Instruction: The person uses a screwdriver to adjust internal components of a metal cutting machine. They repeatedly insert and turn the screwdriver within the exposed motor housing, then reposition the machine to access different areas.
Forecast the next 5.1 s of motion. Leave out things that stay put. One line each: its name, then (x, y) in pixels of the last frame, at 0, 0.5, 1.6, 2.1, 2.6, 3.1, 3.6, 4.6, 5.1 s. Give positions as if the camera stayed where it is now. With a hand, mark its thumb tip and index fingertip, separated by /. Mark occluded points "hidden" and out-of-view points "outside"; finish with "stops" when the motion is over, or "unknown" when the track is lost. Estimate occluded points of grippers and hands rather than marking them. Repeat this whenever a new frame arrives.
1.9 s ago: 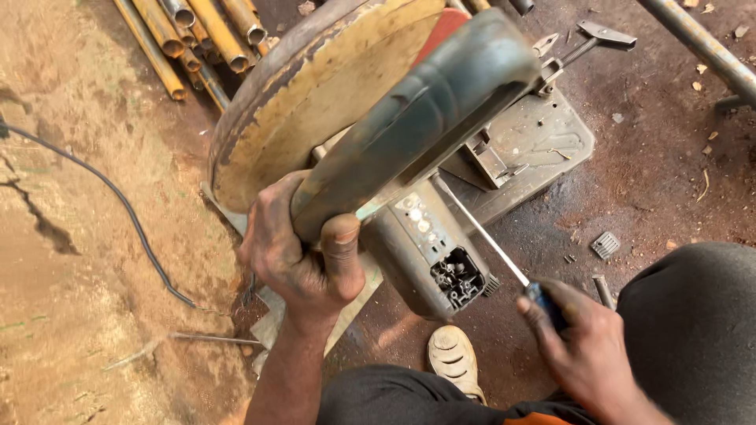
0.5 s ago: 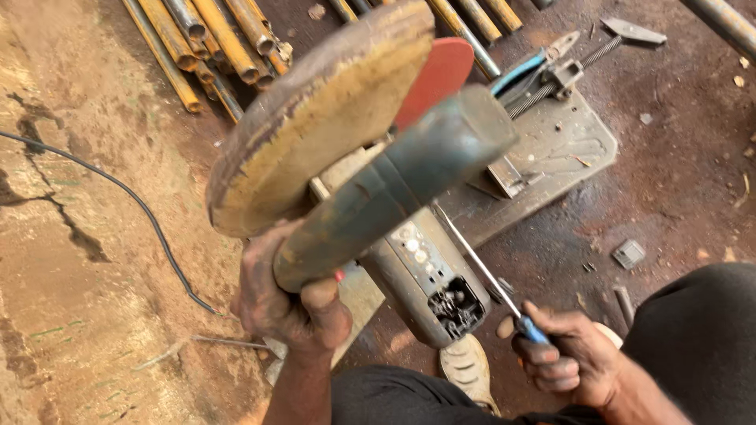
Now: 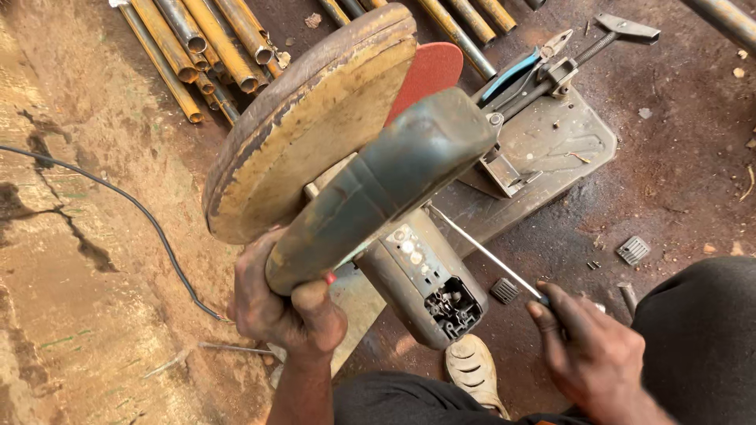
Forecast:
blue-handled screwdriver: (515, 279) (493, 287) (507, 294) (521, 268) (514, 266) (554, 327) (444, 359) (416, 353) (417, 350)
metal cutting chop saw: (380, 195) (381, 191) (386, 210) (381, 201) (373, 203) (378, 237) (352, 250) stops
left hand: (307, 285)/(284, 230) (310, 274)/(286, 222) (310, 314)/(289, 242) (300, 302)/(291, 242) (288, 305)/(273, 244) (282, 322)/(256, 273) (384, 375)/(401, 367) (404, 336)/(413, 322) (404, 338)/(411, 311)
right hand: (537, 306)/(550, 283) (507, 329)/(512, 311) (522, 332)/(539, 314) (536, 296)/(551, 306) (529, 292)/(545, 313) (562, 364)/(572, 355) (461, 403)/(462, 373) (429, 399)/(430, 372) (431, 396)/(434, 369)

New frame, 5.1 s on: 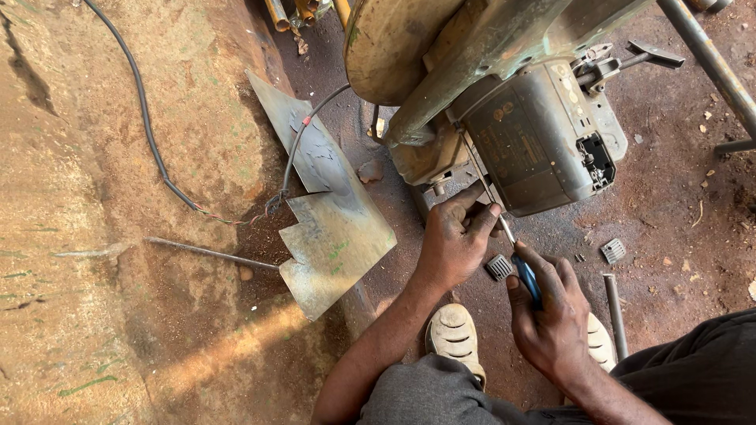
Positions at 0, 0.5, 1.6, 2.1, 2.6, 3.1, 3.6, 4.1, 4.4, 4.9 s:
blue-handled screwdriver: (506, 228) (503, 231) (498, 238) (496, 240) (494, 238) (506, 234) (509, 237) (509, 235) (488, 232) (501, 238)
left hand: (501, 208)/(500, 191) (497, 217)/(504, 224) (502, 235)/(502, 237) (497, 233)/(497, 236) (490, 230)/(497, 233) (497, 226)/(501, 225) (506, 226)/(506, 235) (500, 227)/(497, 227) (498, 238)/(501, 237) (495, 239)/(501, 236)
right hand: (513, 280)/(524, 248) (525, 271)/(514, 254) (522, 301)/(516, 279) (525, 296)/(495, 287) (528, 295)/(497, 292) (526, 283)/(494, 286) (536, 277)/(505, 286) (526, 280)/(521, 284) (521, 271)/(493, 300) (528, 265)/(512, 284)

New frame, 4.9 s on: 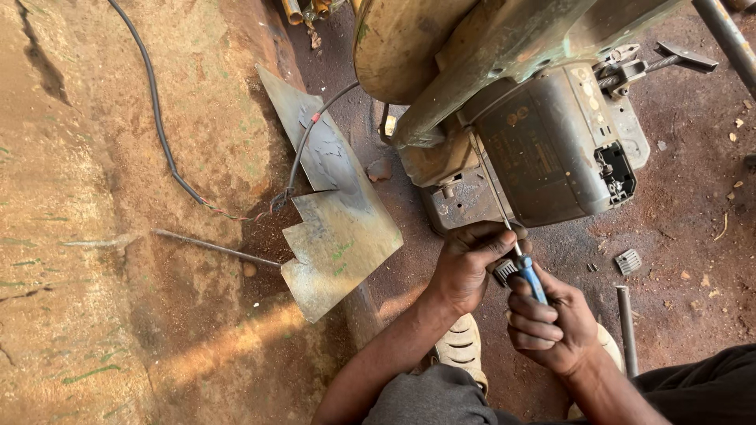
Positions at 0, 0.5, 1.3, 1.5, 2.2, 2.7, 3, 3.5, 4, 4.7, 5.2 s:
blue-handled screwdriver: (513, 238) (514, 237) (512, 237) (510, 236) (508, 235) (511, 232) (512, 233) (504, 235) (508, 236) (508, 232) (498, 230)
left hand: (507, 240)/(513, 237) (510, 233)/(521, 238) (513, 228)/(516, 231) (514, 229)/(523, 232) (509, 228)/(520, 237) (514, 227)/(515, 242) (513, 226)/(516, 239) (512, 229)/(516, 242) (508, 225)/(516, 237) (509, 223)/(517, 233) (499, 220)/(509, 225)
right hand: (540, 267)/(523, 287) (544, 255)/(517, 279) (532, 270)/(517, 282) (538, 257)/(516, 281) (532, 258)/(517, 281) (537, 252)/(515, 277) (536, 263)/(520, 292) (528, 263)/(513, 286) (526, 270)/(513, 271) (526, 263)/(512, 277) (526, 250)/(502, 269)

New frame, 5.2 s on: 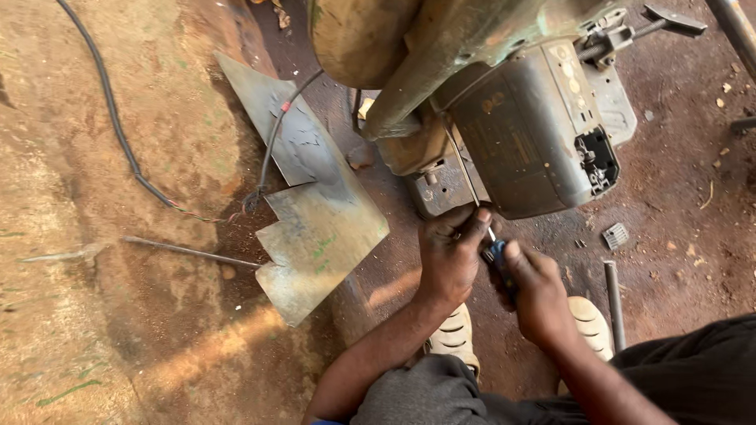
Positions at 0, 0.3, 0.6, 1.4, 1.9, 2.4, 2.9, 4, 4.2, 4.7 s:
blue-handled screwdriver: (486, 222) (493, 221) (490, 221) (487, 221) (503, 258) (713, 323) (498, 249) (481, 227) (479, 227) (487, 226)
left hand: (486, 212)/(496, 217) (487, 212)/(501, 224) (489, 211)/(501, 227) (486, 217)/(497, 229) (505, 250)/(508, 260) outside (491, 238)/(506, 251) (477, 210)/(483, 230) (477, 209)/(476, 232) (481, 203)/(479, 229)
right hand: (515, 242)/(491, 261) (510, 239)/(494, 256) (518, 233)/(495, 258) (510, 237)/(503, 274) (516, 297)/(511, 320) outside/(747, 323) (521, 309)/(521, 264) (494, 280)/(497, 247) (498, 266)/(481, 254) (497, 256)/(499, 274)

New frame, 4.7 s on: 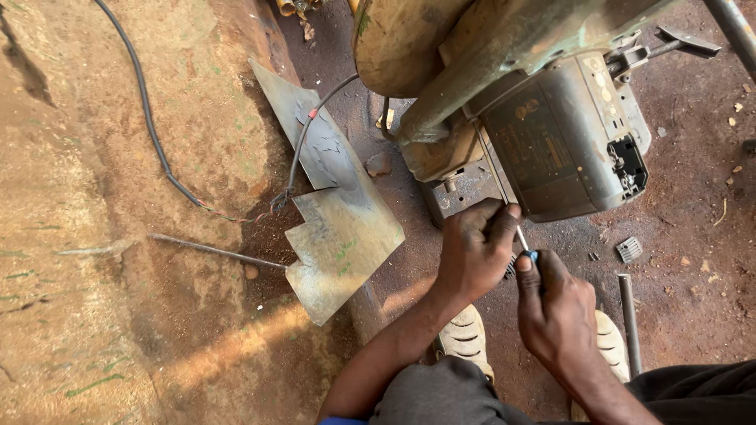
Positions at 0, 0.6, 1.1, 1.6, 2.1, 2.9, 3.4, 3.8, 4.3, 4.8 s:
blue-handled screwdriver: (519, 231) (512, 224) (509, 231) (641, 356) (650, 224) (572, 198) (567, 186) (574, 187) (581, 194) (574, 196)
metal cutting chop saw: (524, 71) (535, 49) (531, 64) (523, 79) stops
left hand: (516, 208)/(512, 233) (485, 35)/(480, 44) (466, 47)/(475, 51) (485, 108)/(465, 89) (653, 274)/(628, 291) (569, 181)/(545, 164) (563, 174)/(541, 155) (569, 172)/(543, 152) (582, 189)/(577, 179) (585, 195)/(577, 185)
right hand: (528, 260)/(528, 278) (528, 251)/(523, 279) (531, 253)/(531, 290) (678, 335)/(671, 322) (685, 249)/(666, 234) (595, 228)/(575, 211) (593, 225)/(584, 193) (598, 230)/(592, 197) (605, 213)/(585, 219) (588, 219)/(586, 234)

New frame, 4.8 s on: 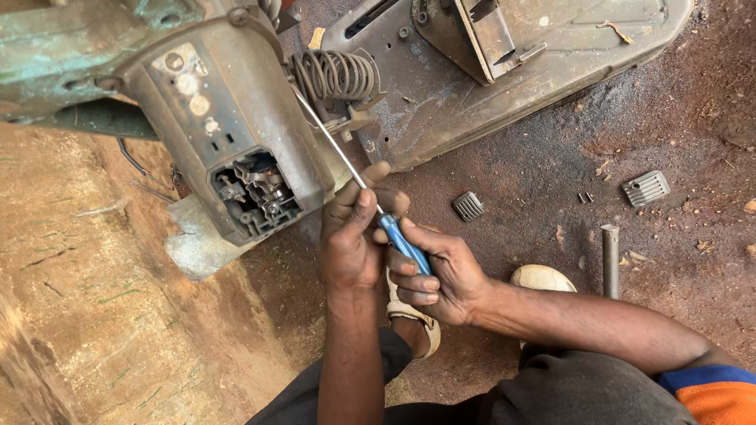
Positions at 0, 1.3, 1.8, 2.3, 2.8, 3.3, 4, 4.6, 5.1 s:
left hand: (368, 194)/(381, 174) (361, 188)/(367, 175) (362, 182)/(349, 183) (344, 197)/(341, 188) (351, 197)/(352, 179) (356, 190)/(343, 181) (363, 194)/(358, 192) (350, 213)/(367, 186) (361, 196)/(362, 192)
right hand: (412, 217)/(386, 239) (400, 243)/(389, 241) (394, 264)/(399, 238) (391, 262)/(393, 232) (403, 251)/(377, 266) (388, 266)/(398, 231) (397, 257)/(400, 231) (403, 248)/(379, 240) (401, 266)/(396, 251)

